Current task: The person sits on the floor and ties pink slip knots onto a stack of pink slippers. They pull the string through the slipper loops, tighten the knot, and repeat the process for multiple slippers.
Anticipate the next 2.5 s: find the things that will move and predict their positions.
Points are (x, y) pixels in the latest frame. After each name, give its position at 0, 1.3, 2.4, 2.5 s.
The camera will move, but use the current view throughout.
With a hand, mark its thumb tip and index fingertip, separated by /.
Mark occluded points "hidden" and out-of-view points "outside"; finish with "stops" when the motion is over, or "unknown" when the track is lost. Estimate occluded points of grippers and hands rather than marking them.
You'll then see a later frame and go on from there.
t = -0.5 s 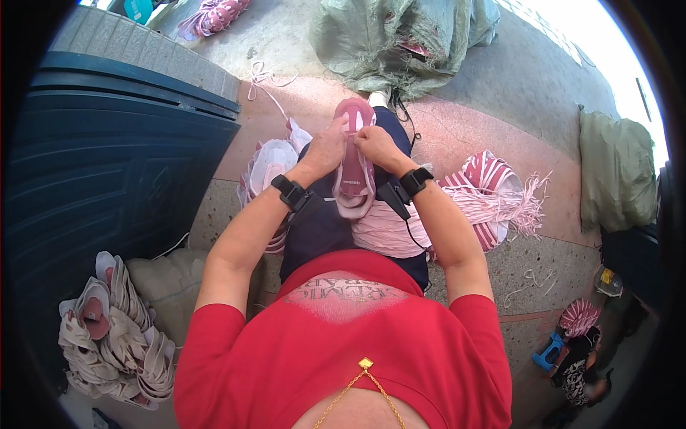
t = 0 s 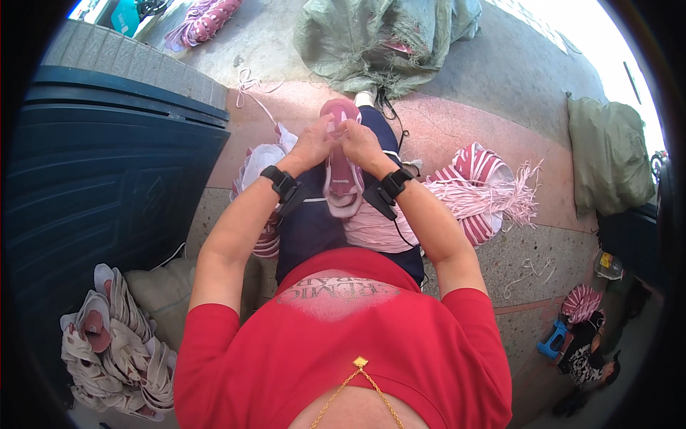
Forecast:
pale pink lace: (337, 133) (347, 144) (351, 129) (351, 130)
left hand: (331, 137)/(330, 116) (271, 133)/(271, 129) (342, 136)/(345, 140) (342, 136)/(345, 140)
right hand: (340, 137)/(340, 128) (447, 130)/(440, 128) (359, 138)/(361, 142) (358, 139)/(361, 142)

